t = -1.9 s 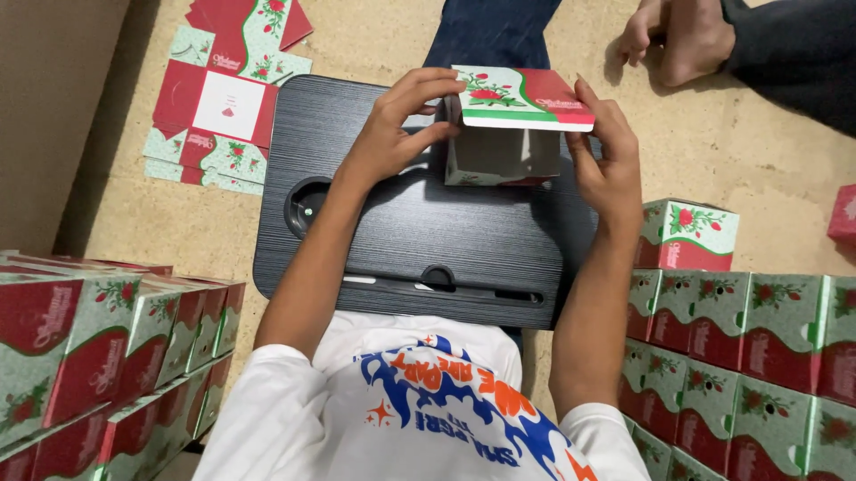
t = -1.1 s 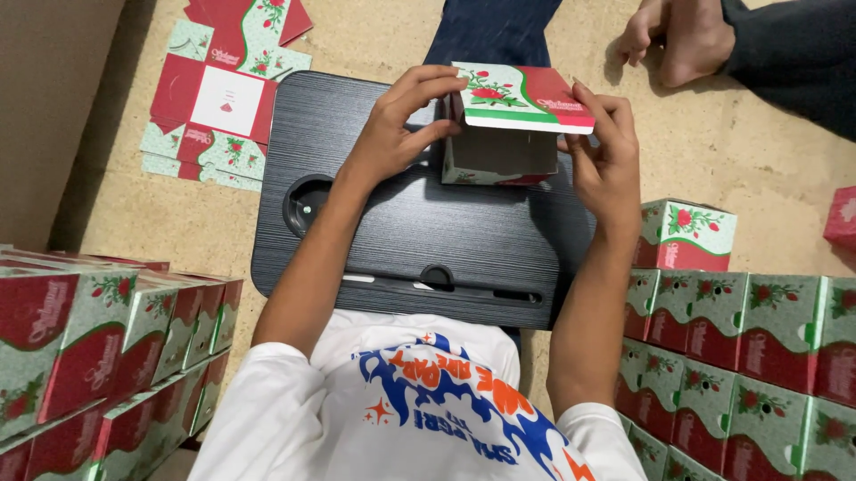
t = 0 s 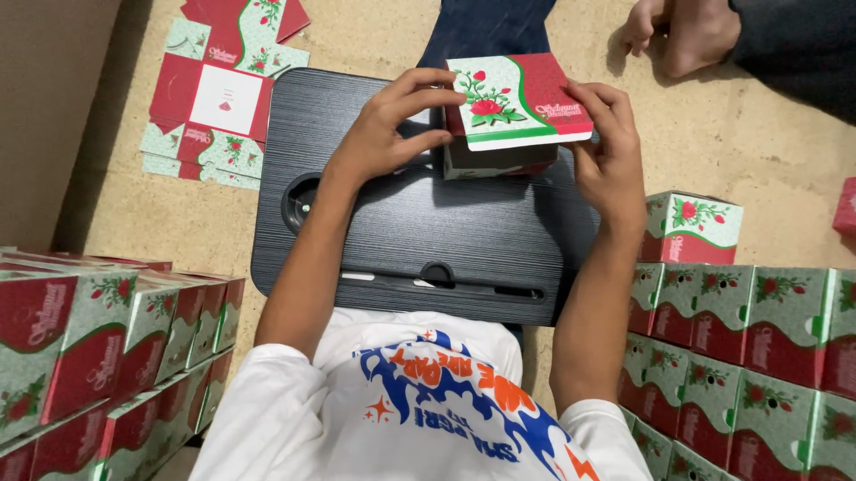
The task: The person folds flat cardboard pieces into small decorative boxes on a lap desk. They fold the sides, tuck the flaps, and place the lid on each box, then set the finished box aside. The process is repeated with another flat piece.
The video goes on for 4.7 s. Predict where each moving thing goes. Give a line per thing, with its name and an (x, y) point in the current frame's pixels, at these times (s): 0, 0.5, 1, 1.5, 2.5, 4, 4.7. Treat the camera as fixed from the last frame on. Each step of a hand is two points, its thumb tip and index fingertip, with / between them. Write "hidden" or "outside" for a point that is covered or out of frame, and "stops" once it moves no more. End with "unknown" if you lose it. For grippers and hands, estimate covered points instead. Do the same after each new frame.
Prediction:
red and green rose-print box: (510, 114) (497, 111) stops
left hand: (451, 134)/(463, 101) (445, 117)/(450, 78) (438, 106)/(444, 74) stops
right hand: (576, 130)/(570, 83) (559, 131)/(557, 86) (551, 131)/(553, 89) (555, 131)/(550, 89) (558, 135)/(547, 92) stops

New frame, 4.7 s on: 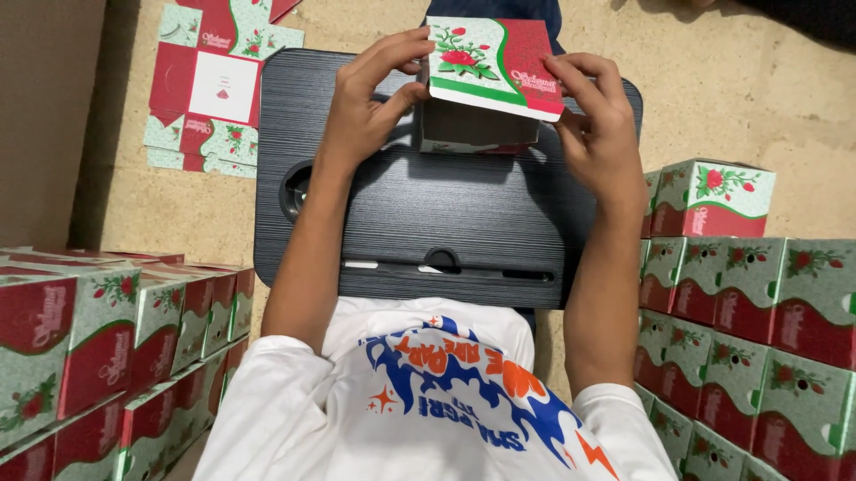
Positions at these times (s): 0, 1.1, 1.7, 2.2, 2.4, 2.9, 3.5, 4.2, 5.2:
left hand: (427, 85)/(432, 45) (427, 85)/(431, 48) (427, 87)/(431, 49) (422, 88)/(431, 48) (422, 86)/(430, 46) (426, 86)/(432, 49) (421, 102)/(436, 53) (410, 102)/(440, 59) (429, 85)/(419, 12)
right hand: (566, 108)/(549, 58) (563, 103)/(551, 57) (569, 106)/(550, 59) (575, 110)/(550, 59) (571, 105)/(552, 59) (573, 106)/(552, 59) (582, 119)/(552, 61) (575, 109)/(553, 61) (563, 98)/(557, 53)

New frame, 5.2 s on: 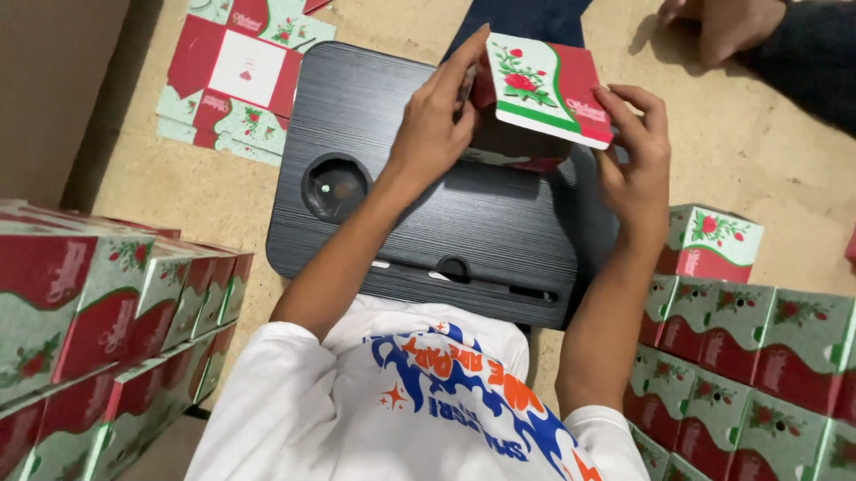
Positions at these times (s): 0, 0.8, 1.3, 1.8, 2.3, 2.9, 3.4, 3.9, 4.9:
red and green rose-print box: (535, 103) (526, 107) (530, 110) (529, 101) (534, 93) (535, 95) (538, 105) (546, 129) (506, 153)
left hand: (472, 100)/(482, 32) (475, 102)/(482, 39) (480, 118)/(488, 35) (491, 124)/(509, 69) (490, 148)/(517, 97) (514, 138)/(513, 63) (504, 108)/(503, 45) (490, 87)/(501, 65) (472, 80)/(483, 72)
right hand: (598, 131)/(601, 89) (585, 138)/(591, 93) (589, 138)/(589, 95) (571, 151)/(582, 103) (560, 153)/(562, 121) (566, 160)/(559, 122) (589, 111)/(593, 75) (610, 100)/(599, 94) (586, 125)/(578, 117)

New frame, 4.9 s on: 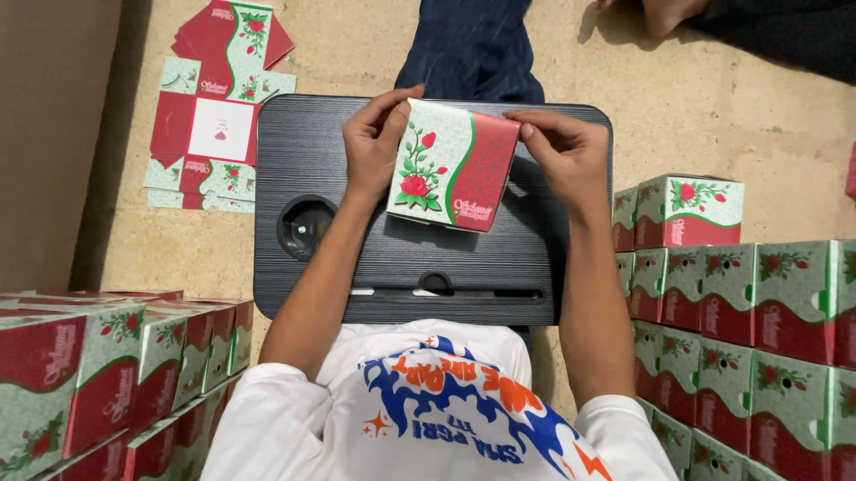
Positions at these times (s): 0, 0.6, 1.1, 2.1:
red and green rose-print box: (453, 166) (449, 140) (472, 87) (758, 176)
left hand: (406, 106)/(416, 96) (397, 96)/(397, 83) (440, 131)/(402, 59) (744, 147)/(735, 135)
right hand: (522, 125)/(513, 119) (531, 123)/(516, 91) (502, 129)/(520, 71) (481, 138)/(483, 117)

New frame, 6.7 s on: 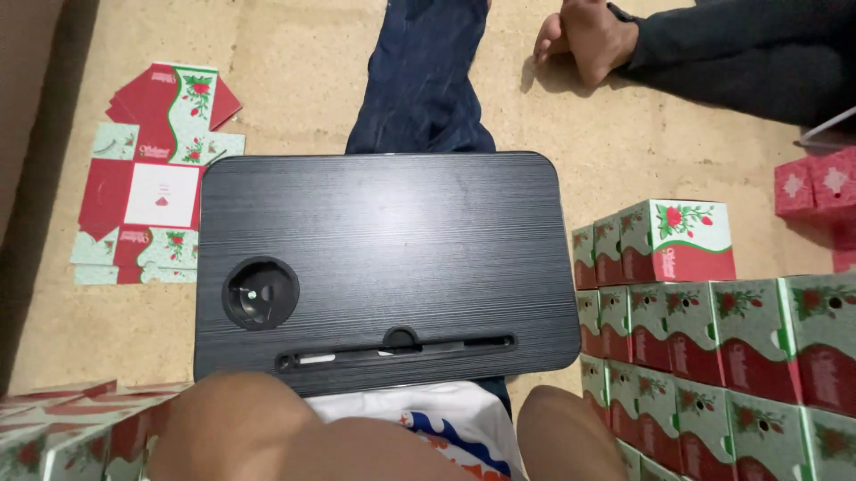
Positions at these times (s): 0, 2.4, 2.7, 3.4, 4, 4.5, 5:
flat rose-print cardboard box blank: (163, 192) (163, 192) (163, 192) (163, 192) (159, 182) (152, 132) outside

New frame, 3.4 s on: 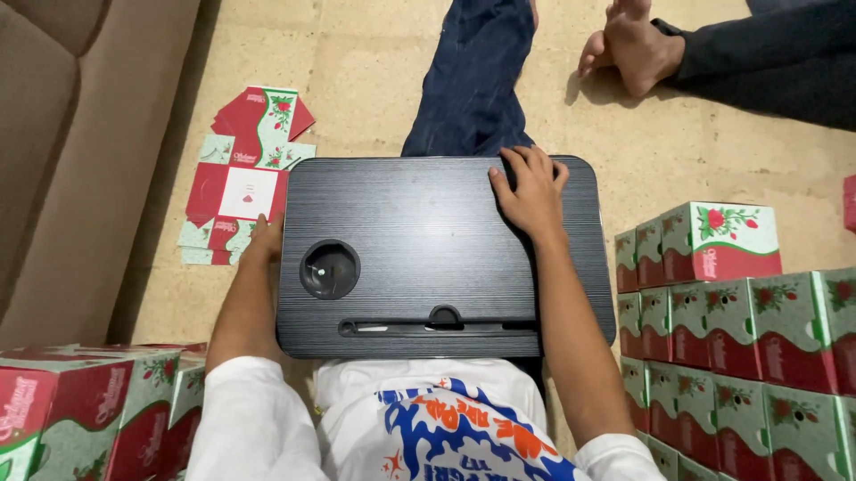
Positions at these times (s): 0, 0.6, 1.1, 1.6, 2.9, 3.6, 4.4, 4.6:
flat rose-print cardboard box blank: (249, 191) (256, 181) (253, 141) (252, 18) (532, 201) (421, 249) (438, 229) (438, 228)
left hand: (292, 238)/(288, 213) (267, 219)/(259, 211) (213, 139)/(200, 127) outside (516, 323)/(512, 288) (545, 362)/(555, 369) (514, 235)/(511, 199) (513, 234)/(513, 197)
right hand: (490, 170)/(501, 152) (492, 171)/(503, 153) (497, 171)/(505, 153) (498, 160)/(506, 143) (470, 201)/(463, 167) (459, 198)/(468, 159) (624, 251)/(605, 230) (628, 250)/(603, 234)

